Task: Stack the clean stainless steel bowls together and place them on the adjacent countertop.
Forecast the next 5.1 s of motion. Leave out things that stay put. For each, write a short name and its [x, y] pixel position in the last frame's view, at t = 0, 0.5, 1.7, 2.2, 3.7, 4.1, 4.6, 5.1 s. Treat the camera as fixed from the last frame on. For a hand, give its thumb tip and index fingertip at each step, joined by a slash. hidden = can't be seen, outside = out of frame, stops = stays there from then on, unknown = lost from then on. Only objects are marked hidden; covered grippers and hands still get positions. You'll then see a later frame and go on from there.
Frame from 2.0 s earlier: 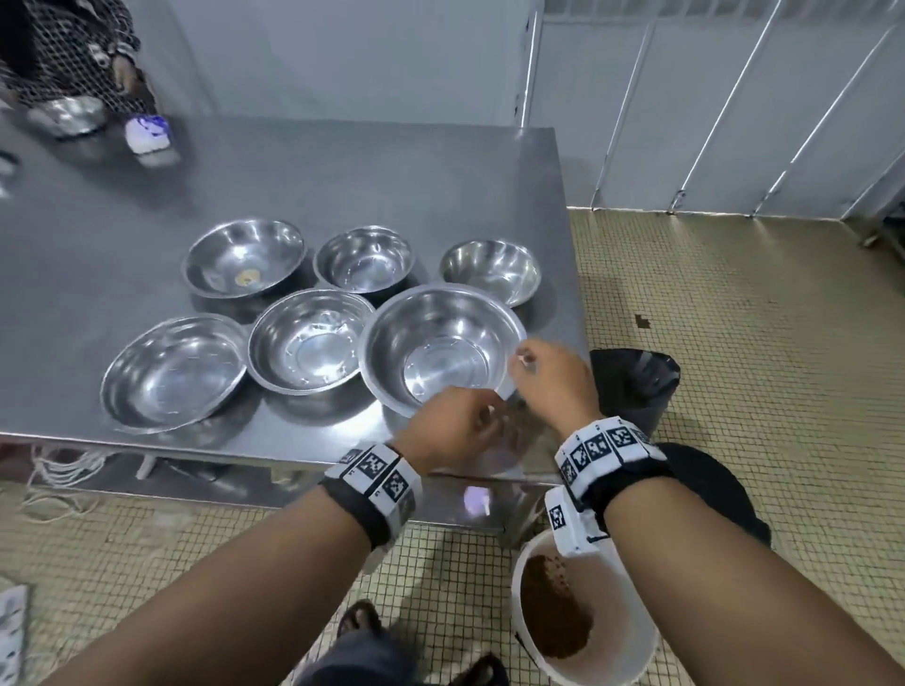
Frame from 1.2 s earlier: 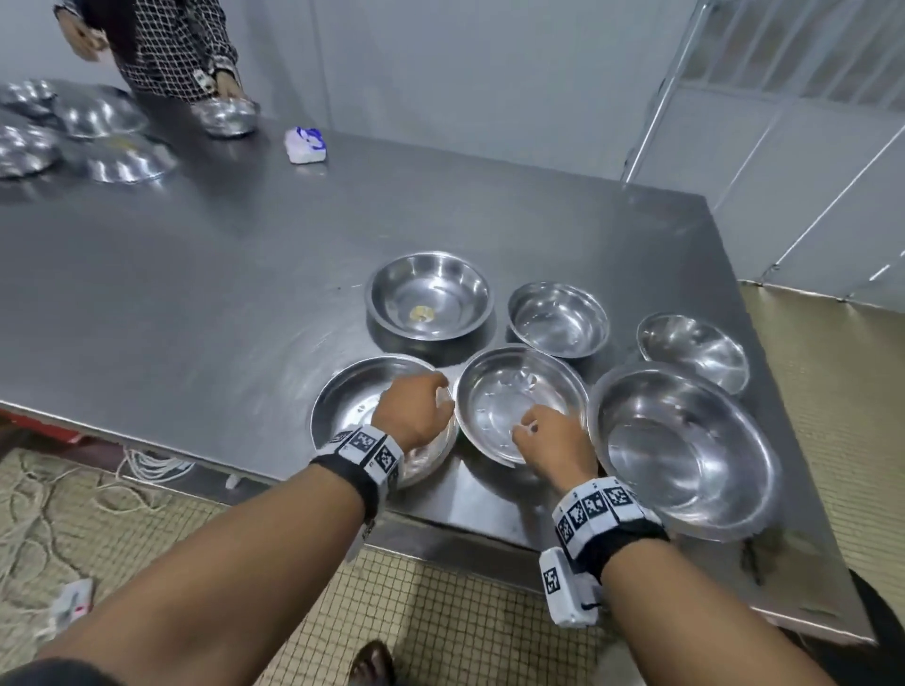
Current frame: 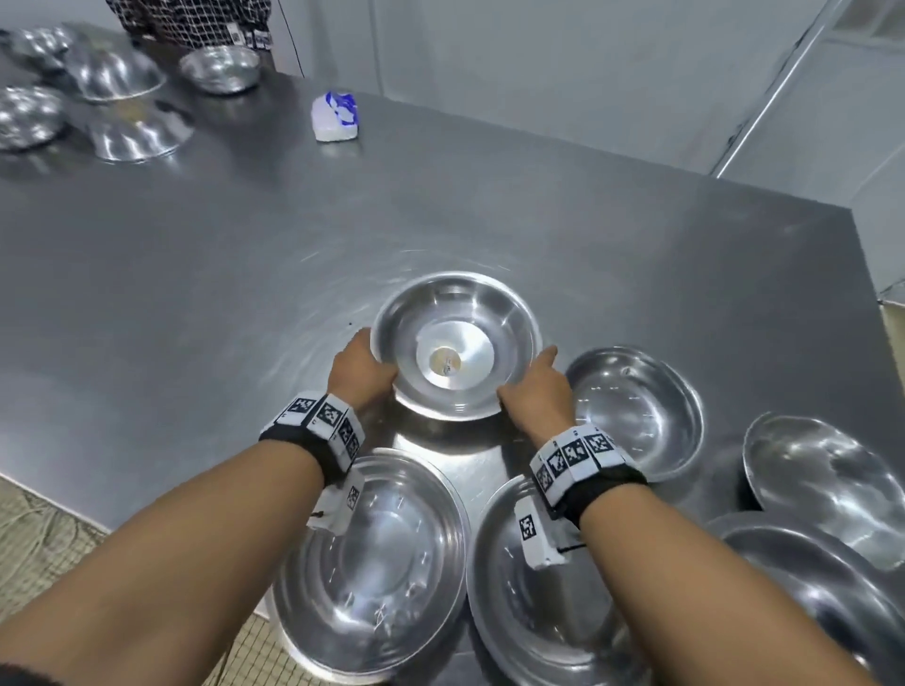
steel bowl with sticker: [457, 345] [624, 439] [814, 677] stops
shallow steel bowl: [554, 591] [554, 591] [554, 591] [554, 591] [554, 591] [554, 591] [525, 541] outside
medium steel bowl: [371, 563] [371, 563] [371, 563] [371, 563] [326, 499] [301, 481] stops
left hand: [403, 359]/[391, 350] [523, 401]/[532, 385] [679, 602]/[674, 583] [692, 602]/[683, 583] [245, 491]/[269, 451] [405, 478]/[399, 444] [457, 459]/[460, 459] [742, 572]/[737, 583]
right hand: [518, 388]/[555, 344] [759, 483]/[761, 490] outside outside [385, 533]/[409, 511] [539, 532]/[573, 506] [656, 544]/[635, 543] outside

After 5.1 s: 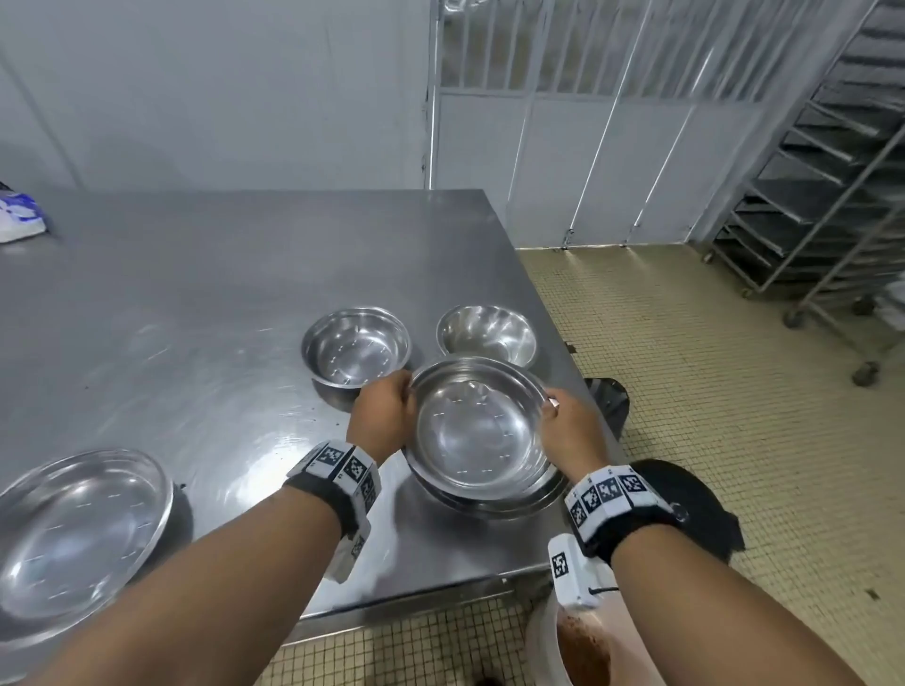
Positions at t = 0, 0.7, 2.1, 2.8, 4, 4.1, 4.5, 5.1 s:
shallow steel bowl: [479, 429] [488, 437] [487, 458] [487, 458] hidden hidden hidden hidden
medium steel bowl: [74, 540] [74, 540] [245, 442] [484, 417] [486, 466] stops
left hand: [417, 388]/[421, 398] [412, 406]/[412, 412] [136, 458]/[144, 464] [426, 402]/[424, 406] [443, 340]/[428, 331] [446, 338]/[429, 330] [449, 321]/[455, 314] [445, 341]/[441, 332]
right hand: [550, 398]/[541, 406] [533, 395]/[533, 393] [297, 406]/[294, 418] [555, 400]/[555, 403] [539, 338]/[543, 346] [536, 342]/[538, 345] [543, 323]/[539, 314] [548, 343]/[542, 338]

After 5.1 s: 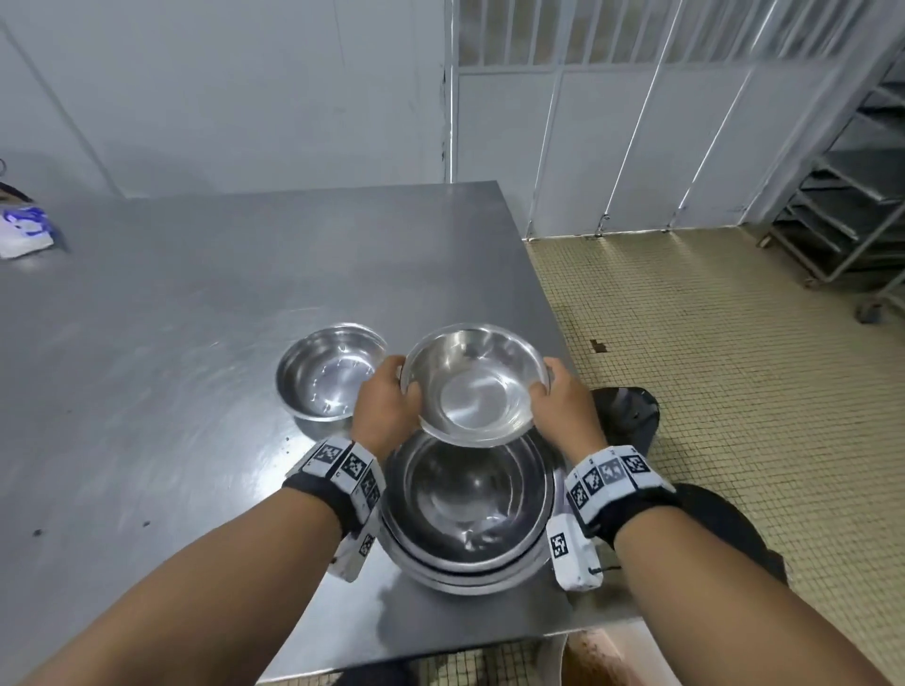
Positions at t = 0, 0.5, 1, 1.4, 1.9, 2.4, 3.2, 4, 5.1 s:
large steel bowl: [467, 530] [467, 530] [467, 530] [467, 530] [467, 530] [467, 530] [467, 530] outside outside
small flared steel bowl: [475, 385] [469, 474] [454, 498] [454, 498] [454, 498] [454, 498] hidden hidden hidden
small deep steel bowl: [331, 372] [331, 372] [331, 372] [338, 376] [354, 362] [432, 407] [466, 473] [474, 643] outside
left hand: [416, 376]/[414, 363] [407, 467]/[401, 448] [356, 410]/[349, 404] [293, 386]/[277, 373] [289, 371]/[295, 362] [360, 407]/[366, 408] [407, 485]/[382, 468] [392, 647]/[365, 608] outside
right hand: [537, 379]/[531, 370] [536, 465]/[533, 449] [481, 386]/[485, 395] [383, 364]/[396, 361] [403, 341]/[404, 343] [499, 386]/[493, 401] [529, 475]/[571, 439] [553, 662]/[568, 643] outside

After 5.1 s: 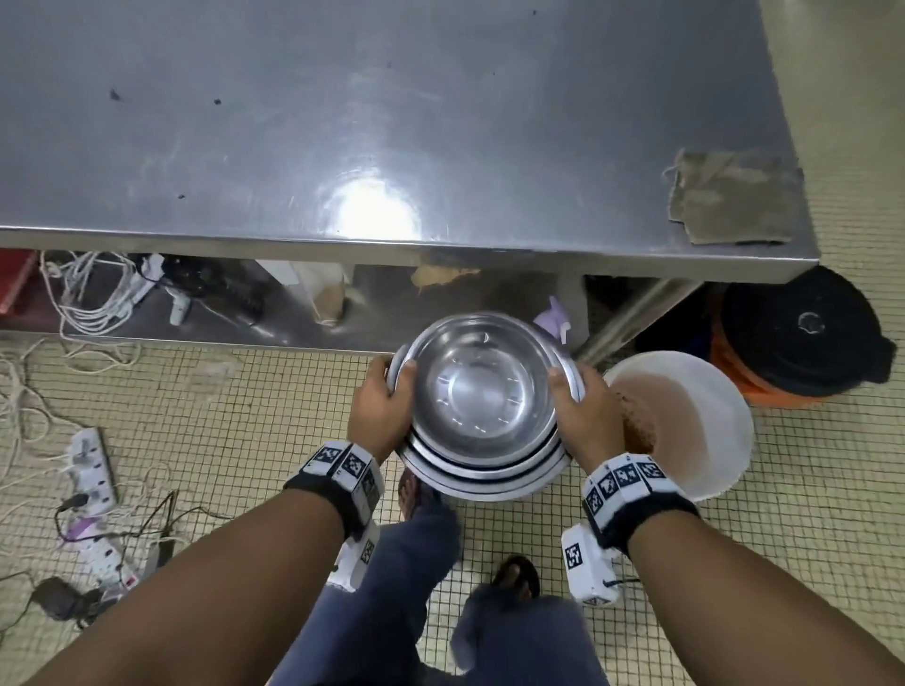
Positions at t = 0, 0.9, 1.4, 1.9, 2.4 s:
large steel bowl: [482, 417] [464, 357] [466, 356] [464, 325] [464, 315]
small deep steel bowl: [481, 389] [461, 343] [464, 344] [463, 312] [462, 303]
left hand: [411, 358]/[410, 366] [422, 331]/[417, 339] [428, 332]/[422, 338] [427, 302]/[420, 306] [428, 293]/[418, 295]
right hand: [555, 366]/[556, 371] [503, 330]/[511, 337] [497, 331]/[509, 335] [495, 301]/[505, 308] [500, 292]/[510, 296]

